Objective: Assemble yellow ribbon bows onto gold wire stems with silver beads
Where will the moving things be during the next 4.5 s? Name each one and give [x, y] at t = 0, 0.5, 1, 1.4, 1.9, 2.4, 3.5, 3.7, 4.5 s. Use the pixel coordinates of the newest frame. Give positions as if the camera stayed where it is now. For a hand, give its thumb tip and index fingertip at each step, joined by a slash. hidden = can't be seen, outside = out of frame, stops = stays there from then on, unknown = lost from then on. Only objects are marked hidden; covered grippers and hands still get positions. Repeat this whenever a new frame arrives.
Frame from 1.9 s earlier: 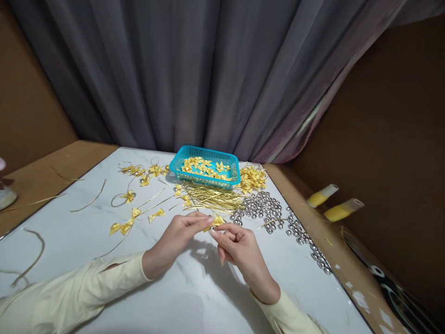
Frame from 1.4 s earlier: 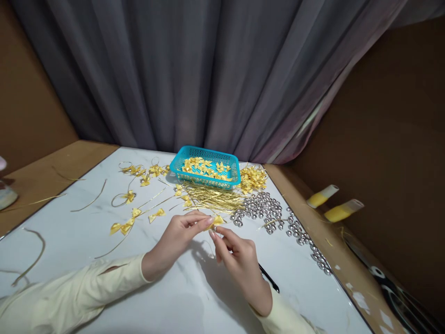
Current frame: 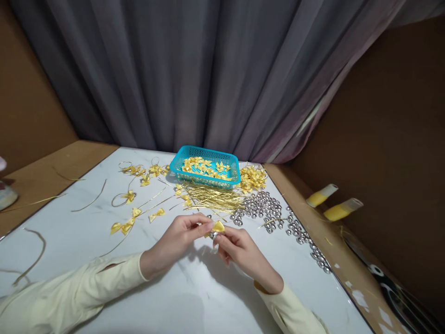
yellow ribbon bow with silver bead: [216, 229] [218, 239] [220, 236] [218, 239] [220, 240] [218, 244] [220, 233] [220, 235] [220, 239]
left hand: [217, 224]/[219, 233] [219, 232]/[217, 244] [218, 230]/[219, 237] [218, 230]/[213, 237] [221, 241]/[215, 244] [220, 240]/[212, 248] [220, 232]/[217, 238] [219, 231]/[215, 242] [218, 235]/[213, 244]
right hand: [212, 233]/[215, 248] [218, 241]/[226, 255] [216, 243]/[218, 244] [212, 245]/[224, 254] [215, 247]/[234, 257] [214, 254]/[231, 258] [219, 239]/[228, 249] [222, 234]/[230, 251] [215, 247]/[229, 250]

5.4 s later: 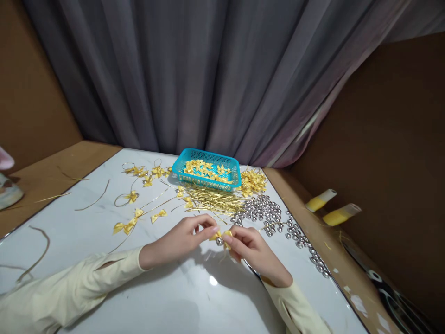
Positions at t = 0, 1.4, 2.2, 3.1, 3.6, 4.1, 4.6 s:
yellow ribbon bow with silver bead: [221, 238] [217, 230] [215, 226] [203, 229] stops
gold wire stem: [222, 225] [222, 225] [222, 225] [222, 225] [210, 218] [208, 222] [215, 235]
left hand: [219, 227]/[218, 236] [217, 224]/[221, 231] [213, 221]/[209, 236] [206, 229]/[204, 235] [198, 213]/[199, 212] [205, 225]/[209, 225] [195, 226]/[202, 217]
right hand: [223, 235]/[232, 251] [224, 222]/[231, 238] [204, 248]/[209, 245] [234, 222]/[232, 227] [226, 216]/[224, 219] [210, 229]/[210, 228] [213, 236]/[207, 233]

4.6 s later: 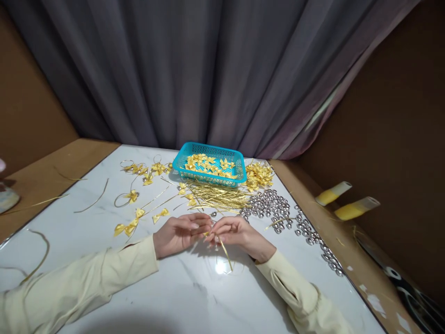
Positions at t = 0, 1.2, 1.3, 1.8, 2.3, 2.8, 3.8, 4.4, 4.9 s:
gold wire stem: [222, 245] [208, 219] [208, 219] [209, 221] [211, 220] [211, 221] [210, 240] [207, 254] [207, 255]
left hand: [199, 227]/[206, 217] [203, 214]/[206, 213] [202, 213]/[208, 213] [192, 226]/[206, 212] [192, 229]/[206, 209] [201, 220]/[206, 223] [207, 238]/[204, 251] [206, 249]/[204, 251] [206, 254]/[206, 251]
right hand: [218, 240]/[212, 235] [215, 221]/[209, 221] [216, 220]/[211, 220] [221, 213]/[216, 217] [224, 222]/[216, 224] [220, 222]/[214, 225] [215, 239]/[214, 243] [215, 258]/[215, 262] [213, 259]/[214, 262]

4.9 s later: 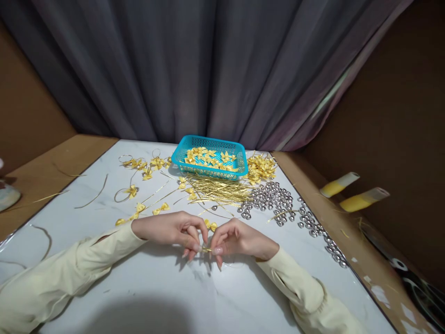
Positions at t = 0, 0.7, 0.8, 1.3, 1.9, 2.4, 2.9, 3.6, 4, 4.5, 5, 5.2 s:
gold wire stem: [207, 250] [205, 260] [205, 260] [203, 261] [205, 261] [205, 262] [205, 264] [206, 256] [206, 232] [219, 217] stops
left hand: [205, 248]/[206, 245] [203, 262]/[200, 272] [204, 263]/[200, 273] [202, 265]/[201, 275] [203, 262]/[197, 274] [204, 262]/[199, 275] [203, 267]/[201, 276] [202, 261]/[201, 269] [203, 232]/[204, 239] [206, 213]/[204, 224] [211, 227]/[208, 231] [211, 222]/[208, 229]
right hand: [213, 254]/[214, 256] [210, 268]/[206, 267] [208, 268]/[205, 267] [204, 267]/[206, 271] [208, 274]/[202, 272] [205, 271]/[203, 274] [205, 274]/[201, 275] [206, 270]/[205, 265] [211, 236]/[202, 235] [222, 226]/[213, 232] [234, 221]/[229, 231] [234, 219]/[233, 228]

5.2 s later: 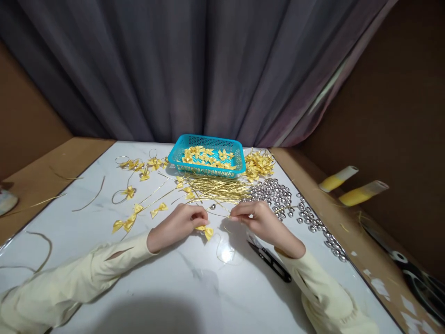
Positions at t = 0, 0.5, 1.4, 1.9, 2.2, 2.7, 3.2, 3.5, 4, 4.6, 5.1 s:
yellow ribbon bow with silver bead: [205, 231] [213, 225] [212, 224] [212, 231] [211, 238] [209, 234] [214, 238] [209, 245] [202, 252] [205, 262] [204, 255]
thin gold thread loop: [225, 252] [226, 252] [207, 270] [232, 252] [228, 249] [233, 235] hidden hidden hidden hidden hidden
left hand: [209, 220]/[206, 227] [210, 217]/[214, 217] [209, 216]/[216, 209] [207, 223]/[216, 214] [207, 231]/[220, 225] [206, 222]/[212, 227] [215, 238]/[217, 236] [209, 230]/[212, 234] [204, 237]/[207, 240] [203, 238]/[211, 234] [200, 238]/[209, 238]
right hand: [232, 217]/[230, 226] [222, 240]/[222, 248] [208, 256]/[206, 269] [238, 233]/[233, 252] [231, 229]/[220, 240] [227, 221]/[224, 228] [219, 226]/[219, 235] [218, 229]/[216, 238] [220, 230]/[212, 236] [214, 233]/[213, 237] [217, 235]/[212, 239]

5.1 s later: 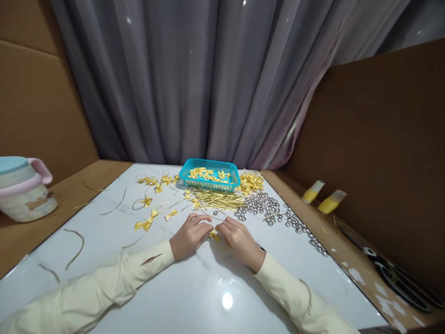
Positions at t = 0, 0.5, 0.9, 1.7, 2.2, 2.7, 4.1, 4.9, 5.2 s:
yellow ribbon bow with silver bead: [214, 235] [212, 234] [214, 235] [215, 234] [215, 234] [215, 234] [215, 237] [223, 239] [222, 230]
left hand: [208, 230]/[215, 231] [209, 228]/[214, 230] [211, 229]/[214, 228] [211, 230]/[215, 230] [212, 230]/[215, 230] [212, 230]/[216, 230] [213, 239]/[208, 233] [218, 242]/[216, 240] [219, 231]/[217, 236]
right hand: [221, 231]/[217, 235] [220, 230]/[215, 232] [222, 229]/[218, 232] [221, 229]/[218, 233] [221, 228]/[217, 231] [224, 228]/[218, 232] [235, 220]/[224, 223] [236, 221]/[227, 226] [234, 224]/[228, 232]

